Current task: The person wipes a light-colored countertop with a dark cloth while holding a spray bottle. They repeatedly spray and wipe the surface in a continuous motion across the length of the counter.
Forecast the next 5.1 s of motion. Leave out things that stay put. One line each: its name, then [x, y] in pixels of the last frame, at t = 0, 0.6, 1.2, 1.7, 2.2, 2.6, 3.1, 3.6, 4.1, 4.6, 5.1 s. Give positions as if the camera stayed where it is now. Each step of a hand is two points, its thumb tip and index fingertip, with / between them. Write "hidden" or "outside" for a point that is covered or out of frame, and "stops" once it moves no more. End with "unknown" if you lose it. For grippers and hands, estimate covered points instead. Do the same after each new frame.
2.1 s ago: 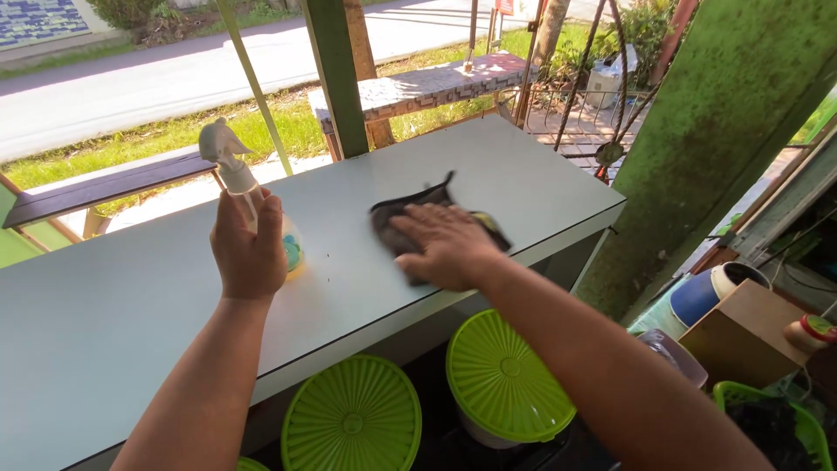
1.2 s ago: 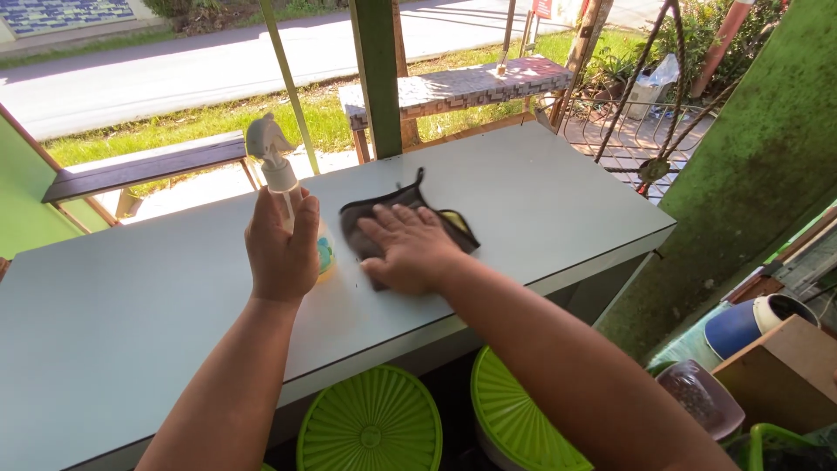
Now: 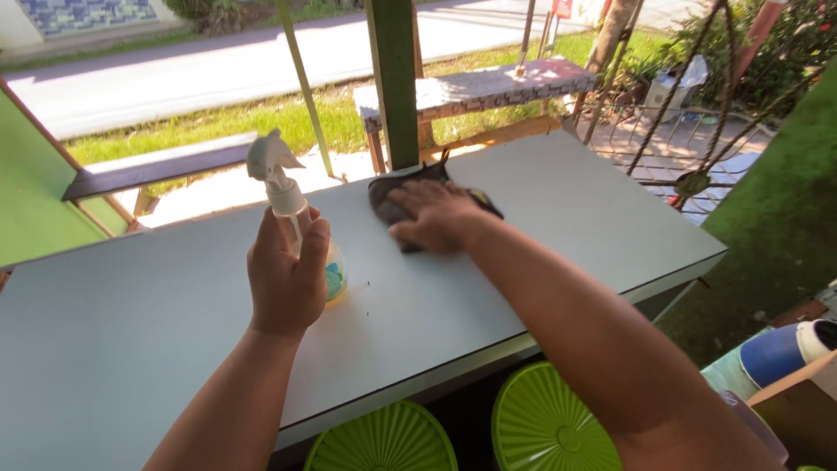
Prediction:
clear spray bottle with white trigger: [299, 225] [273, 233] [270, 241] [271, 233] [273, 232] [287, 224] [293, 248] [228, 396] [201, 461] [253, 424] [239, 423]
dark gray cleaning cloth: [429, 204] [549, 147] [578, 155] [600, 161] [669, 230] [685, 233] [690, 245] [530, 296] [492, 330] [652, 262] [509, 322]
left hand: [322, 223]/[315, 211] [299, 235]/[293, 215] [298, 243]/[292, 223] [299, 235]/[292, 219] [294, 228]/[291, 222] [306, 220]/[299, 215] [321, 243]/[319, 242] [252, 394]/[263, 371] [209, 460]/[237, 437] [261, 415]/[283, 410] [263, 414]/[271, 416]
right hand: [389, 227]/[391, 190] [513, 154]/[530, 130] [548, 169]/[564, 143] [587, 158]/[608, 154] [633, 216]/[648, 228] [659, 249]/[695, 225] [654, 243]/[705, 225] [483, 290]/[535, 277] [444, 328]/[489, 303] [611, 249]/[648, 231] [453, 351]/[468, 308]

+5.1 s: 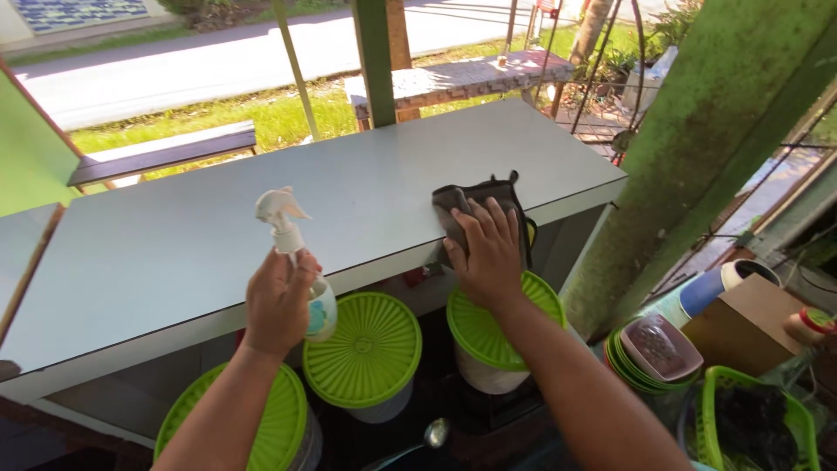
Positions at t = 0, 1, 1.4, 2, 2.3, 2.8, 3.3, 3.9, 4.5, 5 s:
clear spray bottle with white trigger: [296, 264] [270, 286] [235, 320] [208, 318] [175, 320] [154, 277] [162, 229] [107, 238] outside outside
dark gray cleaning cloth: [485, 218] [469, 203] [466, 200] [466, 201] [465, 201] [465, 199] [473, 198] [468, 194] [416, 200] [159, 278]
left hand: [314, 256]/[315, 267] [277, 262]/[273, 250] [261, 293]/[260, 253] [236, 279]/[223, 262] [200, 286]/[184, 267] [176, 244]/[146, 223] [188, 203]/[172, 186] [130, 210]/[100, 187] outside outside
right hand: [444, 242]/[454, 211] [424, 210]/[429, 187] [426, 210]/[428, 184] [426, 210]/[428, 184] [425, 210]/[428, 184] [426, 206]/[431, 181] [438, 203]/[446, 177] [431, 197]/[441, 171] [375, 209]/[387, 184] [98, 317]/[108, 278]

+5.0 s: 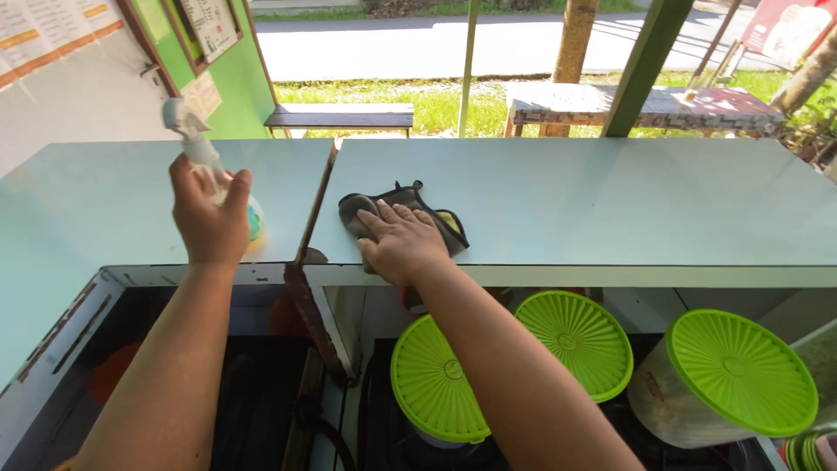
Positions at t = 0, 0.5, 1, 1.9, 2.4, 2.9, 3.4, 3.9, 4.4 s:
clear spray bottle with white trigger: [216, 179] [225, 181] [225, 192] [271, 161] [308, 161] [398, 189] [334, 189] [313, 181] [422, 171]
dark gray cleaning cloth: [402, 222] [668, 222] [501, 230] [474, 209] [438, 205] [646, 221] [497, 215] [411, 217] [511, 220]
left hand: [247, 169]/[201, 154] [251, 177]/[226, 168] [243, 187]/[215, 189] [293, 168]/[264, 159] [332, 164]/[317, 165] [413, 185]/[409, 195] [355, 194]/[343, 192] [336, 184]/[320, 178] [444, 177]/[426, 166]
right hand: [360, 241]/[361, 211] [624, 216]/[637, 195] [457, 244]/[462, 213] [437, 237]/[425, 205] [404, 222]/[396, 197] [599, 223]/[603, 200] [452, 231]/[453, 204] [372, 241]/[366, 215] [480, 231]/[472, 207]

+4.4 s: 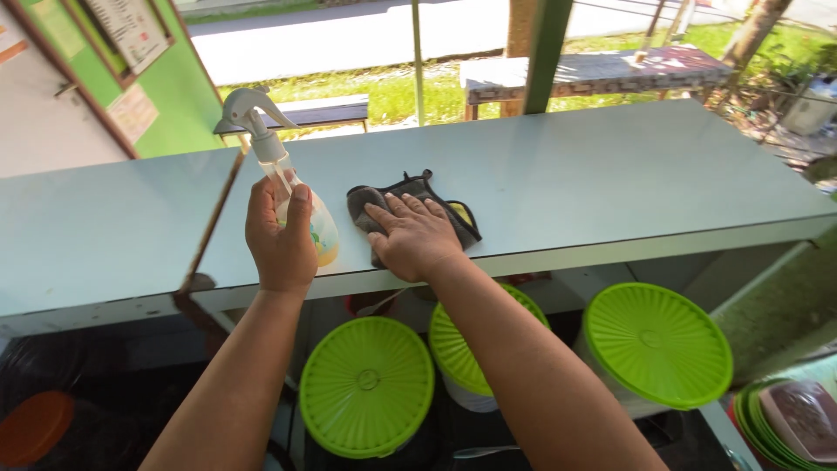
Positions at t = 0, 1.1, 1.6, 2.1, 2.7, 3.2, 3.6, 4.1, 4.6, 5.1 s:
clear spray bottle with white trigger: [284, 182] [572, 176] [410, 175] [226, 199] [105, 213] [213, 175] [320, 153] [302, 152] [167, 181] [153, 185]
dark gray cleaning cloth: [411, 218] [804, 198] [642, 213] [444, 213] [278, 230] [359, 199] [515, 178] [505, 175] [348, 188] [306, 199]
left hand: [306, 187]/[293, 175] [590, 196]/[577, 174] [424, 189]/[416, 176] [245, 210]/[240, 199] [125, 221]/[119, 210] [235, 183]/[224, 175] [337, 162]/[328, 155] [319, 162]/[312, 157] [185, 189]/[179, 183] [175, 192]/[167, 187]
right hand: [373, 235]/[370, 208] [754, 191]/[773, 167] [586, 215]/[597, 186] [399, 232]/[403, 200] [226, 267]/[232, 230] [320, 221]/[320, 193] [471, 186]/[476, 163] [458, 187]/[465, 160] [302, 212]/[309, 182] [264, 222]/[266, 195]

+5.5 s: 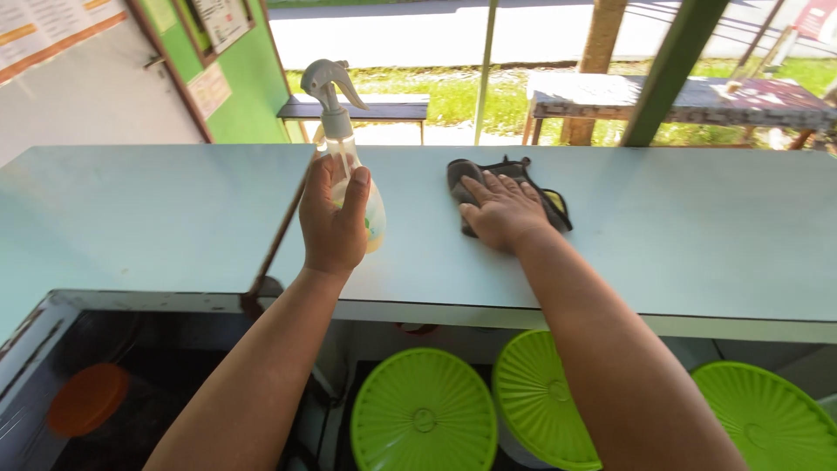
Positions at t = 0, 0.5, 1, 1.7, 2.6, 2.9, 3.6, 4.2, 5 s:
clear spray bottle with white trigger: [345, 158] [475, 144] [424, 137] [226, 149] [451, 135] [494, 134] [343, 139] [218, 159] [432, 148]
dark gray cleaning cloth: [506, 196] [649, 201] [568, 191] [364, 191] [580, 189] [639, 187] [529, 189] [360, 201] [604, 193]
left hand: [363, 170]/[353, 166] [491, 154]/[484, 149] [436, 150]/[433, 144] [245, 159]/[234, 155] [468, 145]/[458, 147] [509, 143]/[500, 142] [359, 151]/[353, 146] [237, 168]/[233, 164] [448, 156]/[440, 156]
right hand: [464, 205]/[465, 179] [600, 201]/[604, 176] [516, 199]/[524, 173] [314, 212]/[324, 181] [539, 193]/[537, 170] [591, 186]/[594, 165] [479, 197]/[489, 172] [310, 218]/[323, 190] [559, 188]/[567, 169]

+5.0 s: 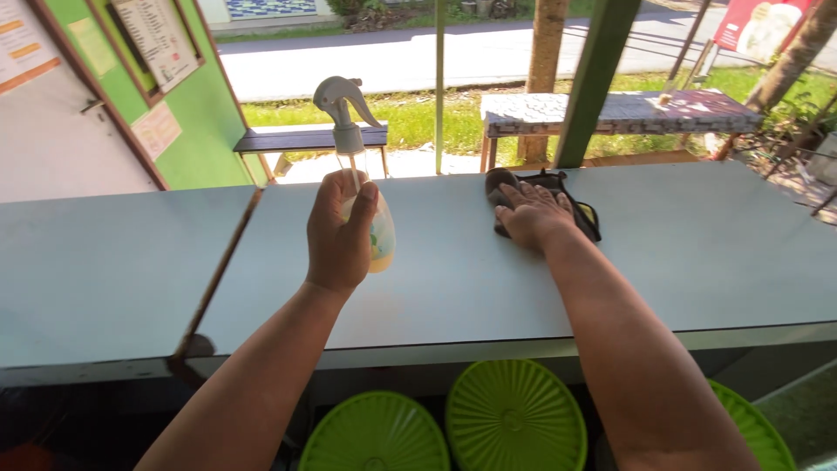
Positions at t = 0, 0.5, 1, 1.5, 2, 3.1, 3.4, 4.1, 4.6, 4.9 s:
clear spray bottle with white trigger: [356, 177] [439, 177] [294, 176] [147, 195] [184, 190] [300, 171] [208, 182] [122, 222] [47, 283] [53, 301]
dark gray cleaning cloth: [540, 204] [596, 196] [480, 184] [316, 196] [349, 192] [518, 187] [414, 182] [310, 221] [266, 291] [255, 305]
left hand: [371, 184]/[367, 183] [457, 192]/[444, 188] [311, 189]/[306, 190] [171, 204]/[164, 201] [205, 197]/[200, 194] [325, 184]/[312, 179] [232, 193]/[220, 186] [150, 231]/[136, 223] [80, 297]/[68, 276] [82, 313]/[70, 288]
right hand: [497, 203]/[504, 184] [549, 192]/[556, 174] [434, 185]/[443, 167] [269, 212]/[277, 189] [307, 202]/[311, 182] [471, 189]/[482, 171] [366, 192]/[378, 170] [257, 247]/[264, 218] [199, 330]/[211, 286] [185, 354]/[198, 307]

